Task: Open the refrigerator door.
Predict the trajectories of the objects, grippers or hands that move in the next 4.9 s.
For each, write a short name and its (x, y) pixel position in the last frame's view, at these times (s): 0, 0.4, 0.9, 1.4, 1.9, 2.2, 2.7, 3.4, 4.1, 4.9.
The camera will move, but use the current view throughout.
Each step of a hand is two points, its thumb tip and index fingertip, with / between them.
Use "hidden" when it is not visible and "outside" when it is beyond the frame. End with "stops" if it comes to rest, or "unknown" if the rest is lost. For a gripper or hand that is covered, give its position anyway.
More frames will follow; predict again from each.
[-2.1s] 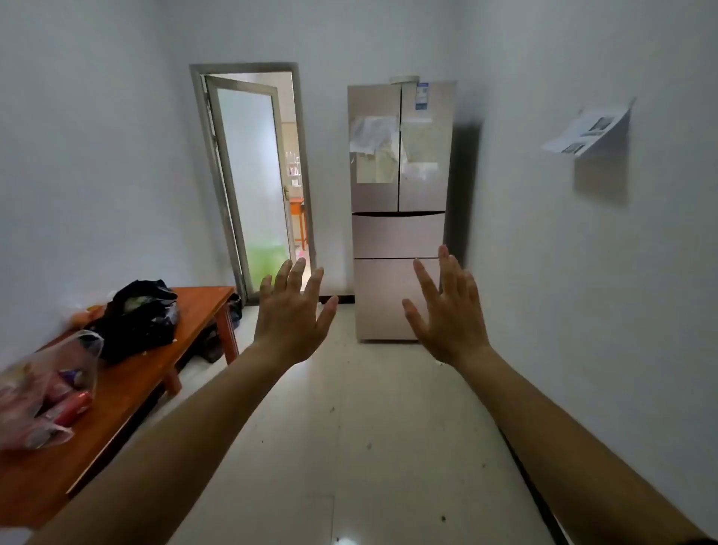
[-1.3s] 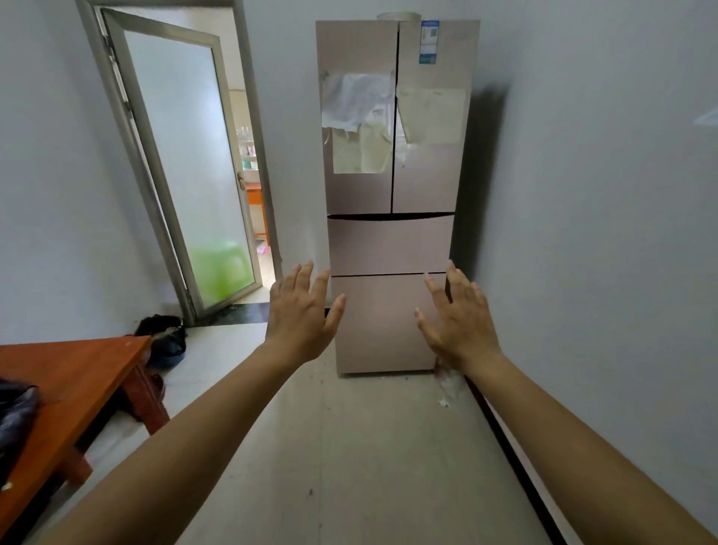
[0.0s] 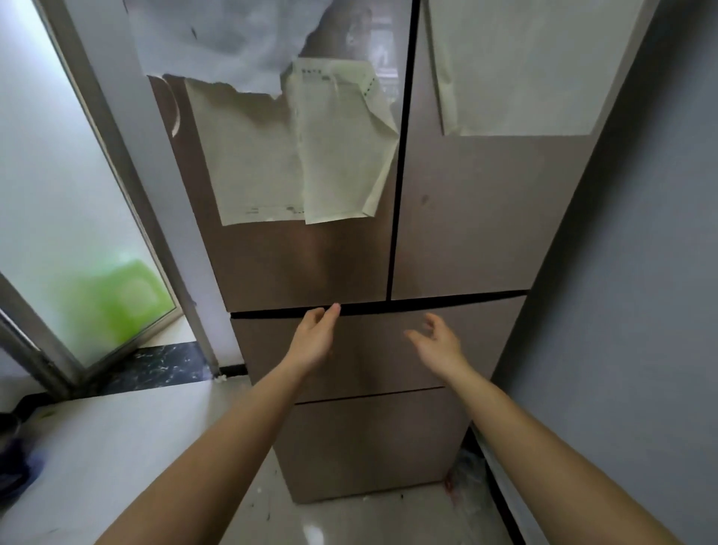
right upper refrigerator door: (510, 140) (493, 166) (507, 169) (516, 168) (645, 139) (654, 137) (640, 141) (622, 175) stops
left upper refrigerator door with torn papers: (292, 146) (292, 146) (292, 146) (292, 146) (292, 146) (292, 146) (292, 146) (292, 146) (282, 127) (287, 122)
left hand: (334, 304)/(326, 309) (334, 268)/(339, 293) (334, 266)/(339, 284) (435, 250)/(450, 265) (629, 314)/(620, 317) (700, 308)/(672, 306) (711, 298)/(691, 298) (426, 261)/(419, 257) (307, 299)/(321, 247) (285, 287)/(298, 238)
right hand: (406, 329)/(424, 313) (416, 283)/(405, 286) (433, 308)/(417, 301) (498, 342)/(481, 338) (648, 390)/(658, 371) (678, 380)/(690, 351) (689, 363)/(695, 332) (494, 291)/(493, 277) (359, 249)/(369, 245) (369, 236)/(393, 228)

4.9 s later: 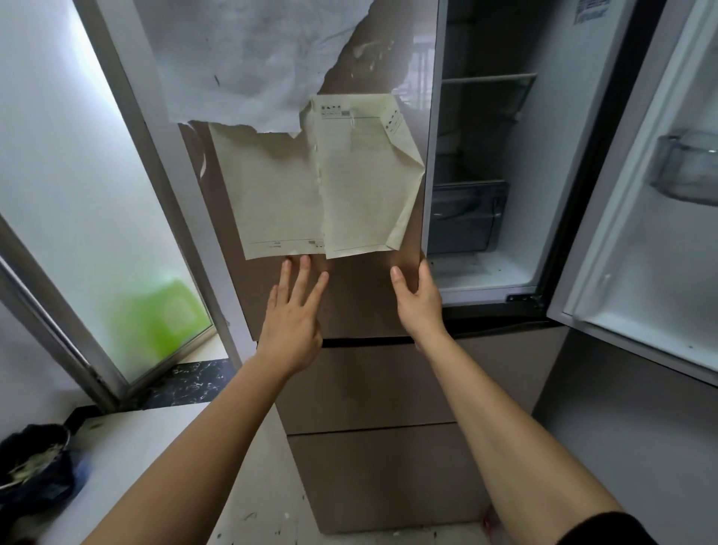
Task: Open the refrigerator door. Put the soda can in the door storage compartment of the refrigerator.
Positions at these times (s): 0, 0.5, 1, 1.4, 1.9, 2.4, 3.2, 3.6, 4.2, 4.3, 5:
left upper refrigerator door with torn papers: (309, 157) (306, 150) (310, 168) (293, 165) (283, 204) (166, 214) (111, 190) stops
left hand: (308, 319)/(321, 269) (290, 320)/(305, 270) (278, 329)/(290, 285) (312, 348)/(293, 314) (248, 365)/(287, 360) (106, 410)/(117, 394) (16, 382)/(68, 375) outside unknown
right hand: (395, 266)/(420, 256) (378, 208)/(411, 203) (382, 244)/(422, 227) (392, 299)/(408, 263) (380, 337)/(391, 292) (255, 402)/(252, 371) (182, 419)/(190, 380) (169, 527)/(169, 449) unknown

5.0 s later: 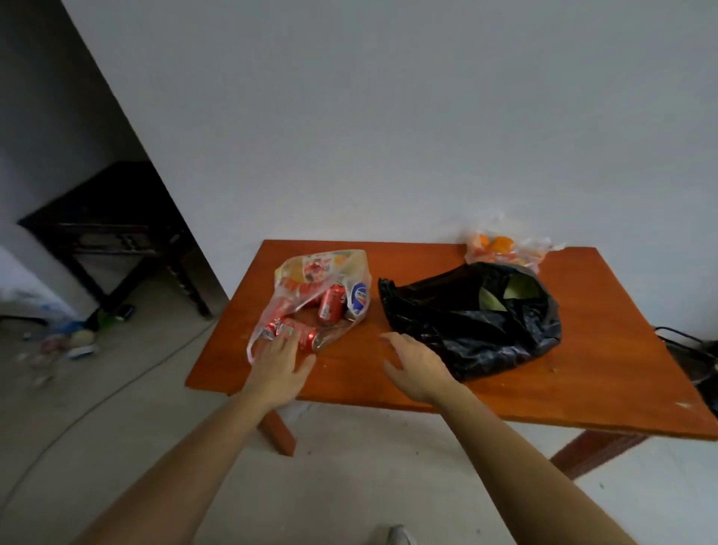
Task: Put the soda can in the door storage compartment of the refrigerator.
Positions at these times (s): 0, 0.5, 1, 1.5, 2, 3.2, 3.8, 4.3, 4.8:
red cola can: (300, 334) (302, 330) (310, 337) (301, 340) (365, 363) hidden hidden hidden hidden
red cola can: (332, 303) (332, 303) (331, 303) (338, 314) (427, 416) hidden hidden hidden hidden
left hand: (316, 352)/(300, 323) (297, 339)/(298, 315) (301, 343)/(310, 315) (288, 346)/(298, 323) (363, 391)/(367, 346) unknown
right hand: (382, 358)/(381, 334) (314, 317)/(326, 291) (318, 295)/(333, 298) (321, 321)/(339, 309) (394, 413)/(444, 401) unknown

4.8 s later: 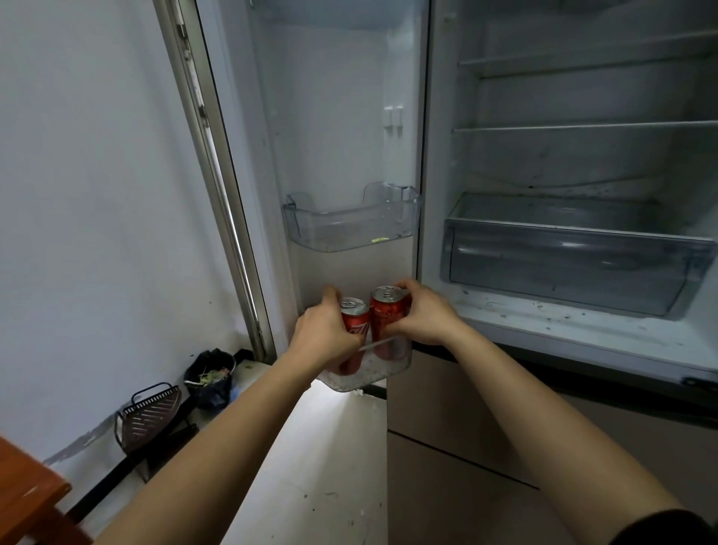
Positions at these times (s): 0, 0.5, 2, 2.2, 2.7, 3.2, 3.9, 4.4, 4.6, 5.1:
red cola can: (352, 331) (342, 335) hidden hidden hidden hidden hidden hidden hidden (336, 343)
red cola can: (389, 318) (382, 328) hidden hidden hidden hidden hidden hidden hidden (381, 333)
right hand: (381, 332)/(391, 291) (394, 322)/(412, 284) outside outside unknown

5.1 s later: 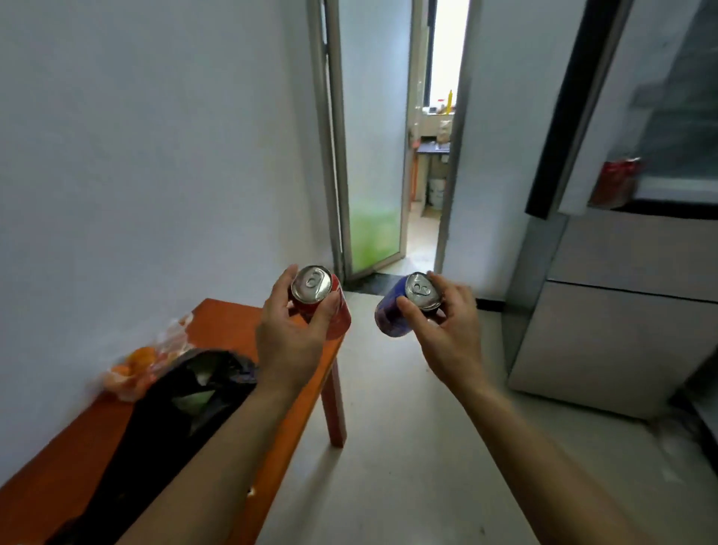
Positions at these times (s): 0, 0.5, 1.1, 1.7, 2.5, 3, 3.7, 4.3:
red cola can: (320, 301) (643, 204) (715, 33) (678, 55) (682, 65) (681, 64) (659, 65) (671, 64)
blue soda can: (406, 305) outside outside (683, 57) (690, 63) (686, 61) (673, 67) (674, 67)
left hand: (336, 297)/(298, 263) (679, 191)/(633, 173) outside/(698, 13) (698, 34)/(673, 18) (690, 58)/(671, 38) (681, 60)/(665, 41) (671, 47)/(655, 38) (676, 48)/(663, 30)
right hand: (400, 302)/(424, 274) outside outside (694, 37)/(690, 27) (698, 52)/(696, 35) (685, 68)/(675, 57) (680, 57)/(679, 44) (679, 59)/(675, 46)

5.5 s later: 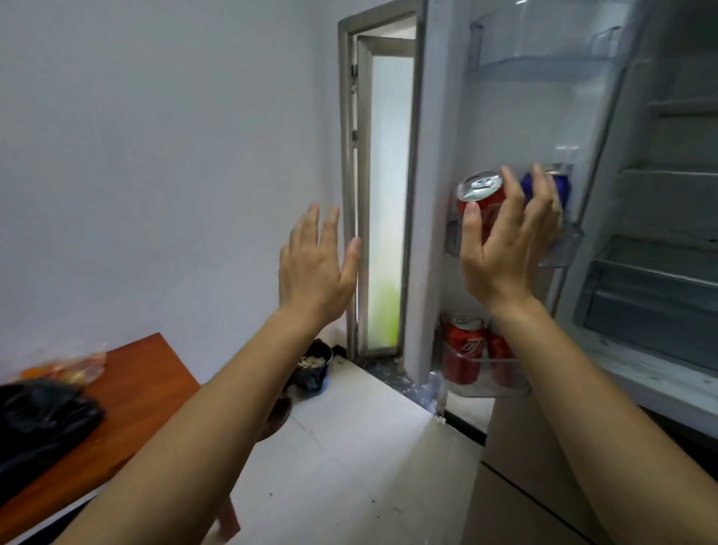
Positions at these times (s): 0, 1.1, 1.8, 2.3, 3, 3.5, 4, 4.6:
red cola can: hidden outside outside outside outside outside (219, 512) (553, 252)
left hand: (352, 241)/(331, 210) outside outside outside outside outside (159, 488)/(199, 450) (478, 248)/(497, 214)
right hand: (477, 202)/(507, 173) outside outside outside outside outside outside/(230, 513) (554, 242)/(634, 220)

